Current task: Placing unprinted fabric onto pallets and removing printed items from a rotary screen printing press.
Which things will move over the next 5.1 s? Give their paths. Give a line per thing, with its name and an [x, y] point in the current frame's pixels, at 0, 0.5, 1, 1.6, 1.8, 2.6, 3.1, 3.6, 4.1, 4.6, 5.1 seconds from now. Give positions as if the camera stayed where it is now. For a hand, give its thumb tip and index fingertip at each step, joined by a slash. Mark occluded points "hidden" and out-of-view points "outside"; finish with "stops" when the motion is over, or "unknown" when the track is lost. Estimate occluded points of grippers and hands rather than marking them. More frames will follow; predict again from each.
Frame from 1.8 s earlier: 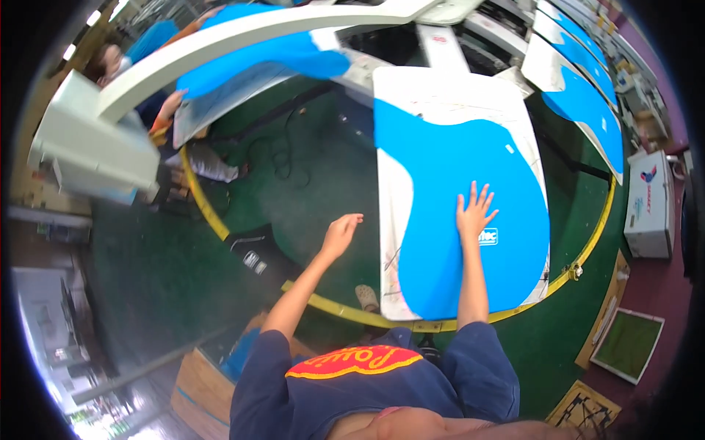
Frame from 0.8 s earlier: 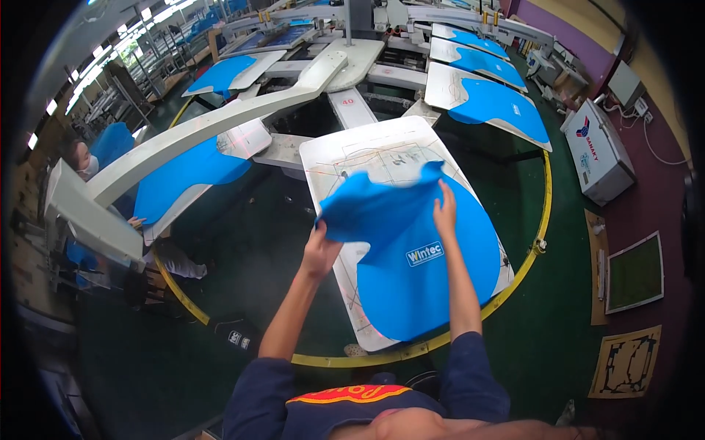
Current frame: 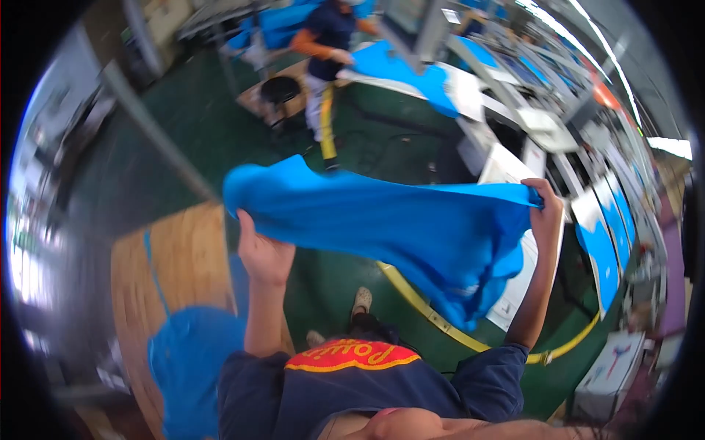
blue Wintec fabric panel: [408, 225] [189, 341] [165, 416] outside outside [216, 377] [216, 377] [202, 383] [212, 372] stops
left hand: [239, 213]/[261, 185] [140, 377]/[137, 352] outside unknown
right hand: [535, 201]/[528, 183] [351, 180]/[321, 173] [199, 224]/[172, 231] [93, 311]/[84, 316] [96, 331]/[93, 334] [167, 325]/[167, 326] [166, 329]/[166, 327] [180, 320]/[173, 317] [264, 318]/[266, 308] [268, 316]/[272, 316] [268, 330]/[270, 326]

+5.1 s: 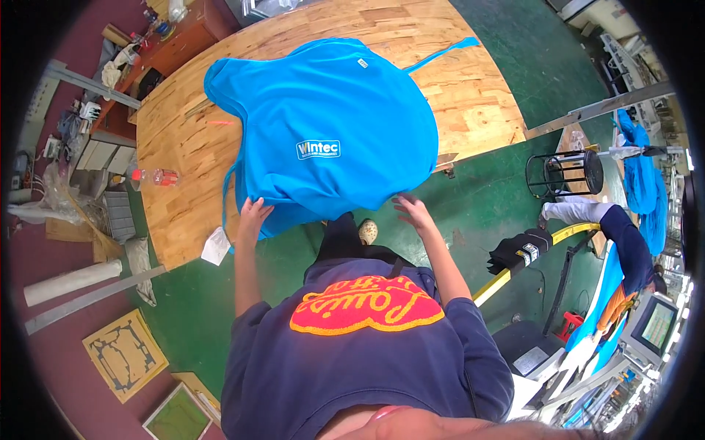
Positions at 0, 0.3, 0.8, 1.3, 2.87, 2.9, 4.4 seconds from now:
left hand: [263, 198]/[265, 192] [251, 201]/[252, 195] [254, 221]/[253, 217] [252, 229]/[254, 230] [261, 215]/[252, 199] [256, 217]/[247, 202] [477, 292]/[483, 294]
right hand: [401, 197]/[400, 194] [386, 201]/[381, 199] [401, 205]/[401, 209] [418, 188]/[417, 190] [419, 174]/[425, 155] [429, 173]/[437, 157] [507, 338]/[513, 334]

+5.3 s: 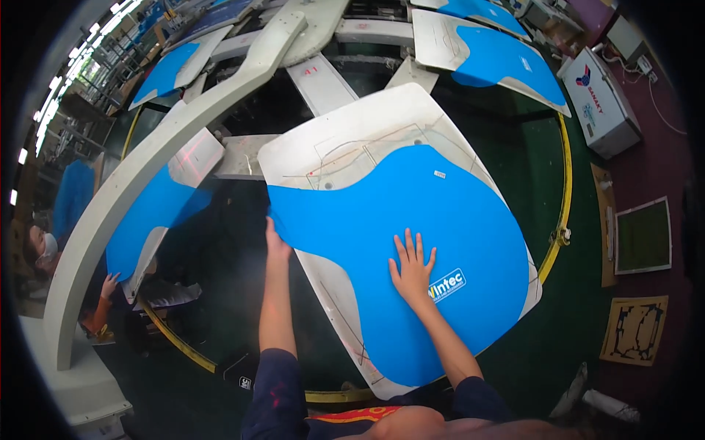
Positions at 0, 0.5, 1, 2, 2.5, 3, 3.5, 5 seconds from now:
blue Wintec fabric panel: [424, 247] [430, 305] outside outside outside outside outside outside
left hand: [267, 215]/[285, 208] [224, 325]/[234, 283] unknown
right hand: [393, 262]/[399, 238] [445, 233]/[466, 212] [456, 396]/[462, 396] outside outside unknown

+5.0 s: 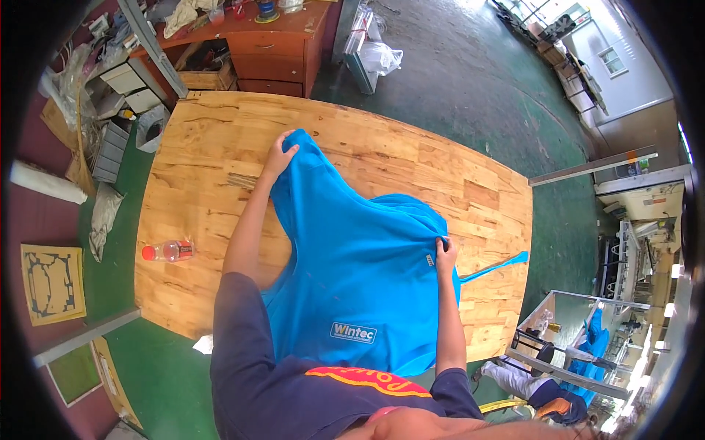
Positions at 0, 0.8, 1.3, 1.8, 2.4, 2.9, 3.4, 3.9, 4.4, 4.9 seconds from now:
blue Wintec fabric panel: [352, 275] [356, 270] [359, 269] [370, 261] [369, 271] [369, 276] [383, 300] [417, 365] [418, 386] [396, 387]
left hand: [297, 146]/[293, 131] [298, 151]/[303, 135] [301, 138]/[303, 127] [311, 165]/[318, 154] [285, 181]/[279, 180] [281, 177]/[277, 176] [262, 171]/[257, 168] [362, 365]/[374, 360] [268, 347]/[266, 336] [257, 332]/[252, 328]
right hand: [439, 239]/[440, 239] [439, 238]/[439, 239] [439, 240]/[441, 239] [442, 238]/[444, 238] [446, 241]/[453, 233] [416, 328]/[419, 321] [406, 365]/[416, 357] [404, 359]/[417, 357] [401, 362]/[402, 364] [399, 362]/[395, 361]

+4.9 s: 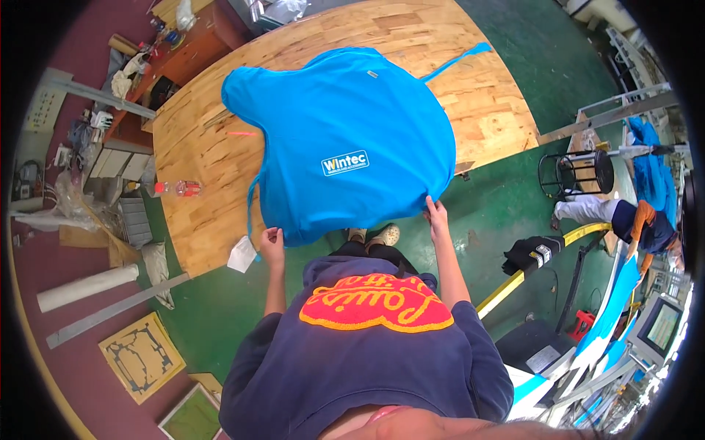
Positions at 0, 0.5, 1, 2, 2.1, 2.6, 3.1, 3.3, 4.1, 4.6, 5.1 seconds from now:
blue Wintec fabric panel: [347, 137] [312, 139] [339, 134] [390, 134] stops
blue Wintec fabric panel: [527, 387] [527, 387] [527, 387] [527, 387] [527, 387] [497, 429] outside outside [614, 302] [479, 227] [390, 227]
left hand: [281, 230]/[276, 230] [277, 233]/[278, 234] [288, 236]/[278, 229] [519, 323]/[528, 325] [515, 353]/[521, 356] [545, 367]/[537, 367] [553, 411]/[543, 414] [561, 404]/[549, 414] [509, 104]/[537, 115] [171, 111]/[211, 56] [51, 297]/[45, 246]
right hand: [429, 196]/[427, 200] [438, 203]/[437, 202] [431, 207]/[433, 205] [482, 406]/[481, 412] [469, 411]/[467, 419] [474, 406]/[473, 414] [485, 438]/outside outside/[495, 439] [538, 346]/[549, 345] [602, 296]/[604, 299] [614, 240]/[621, 233]

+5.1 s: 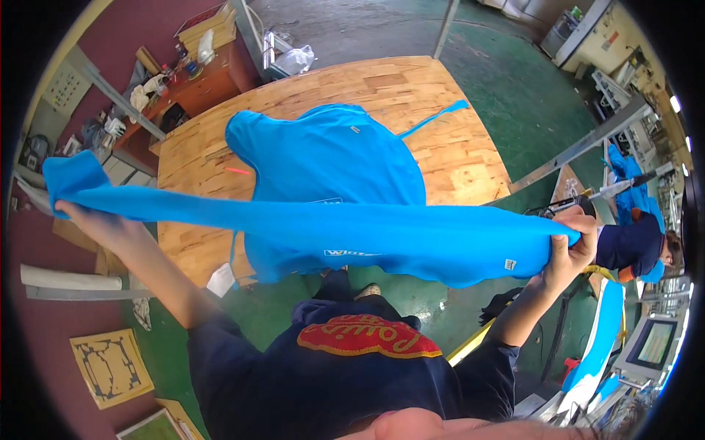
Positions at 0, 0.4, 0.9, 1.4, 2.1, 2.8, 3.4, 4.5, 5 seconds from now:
blue Wintec fabric panel: [342, 233] [295, 265] [314, 181] [328, 193] [333, 192] [329, 184] [334, 185] stops
left hand: [59, 209]/[66, 175] [58, 214]/[62, 215] [207, 121]/[216, 126] [237, 126]/[239, 122] [264, 255]/[260, 252] [270, 255]/[260, 259] [262, 266]/[263, 267] [286, 294]/[282, 294] [367, 150]/[369, 149]
right hand: [553, 226]/[563, 222] [541, 208]/[546, 191] [383, 105]/[384, 105] [380, 126]/[381, 127] [414, 242]/[417, 243] [402, 244]/[402, 247] [425, 232]/[424, 234] [418, 254]/[419, 251] [401, 181]/[409, 180]

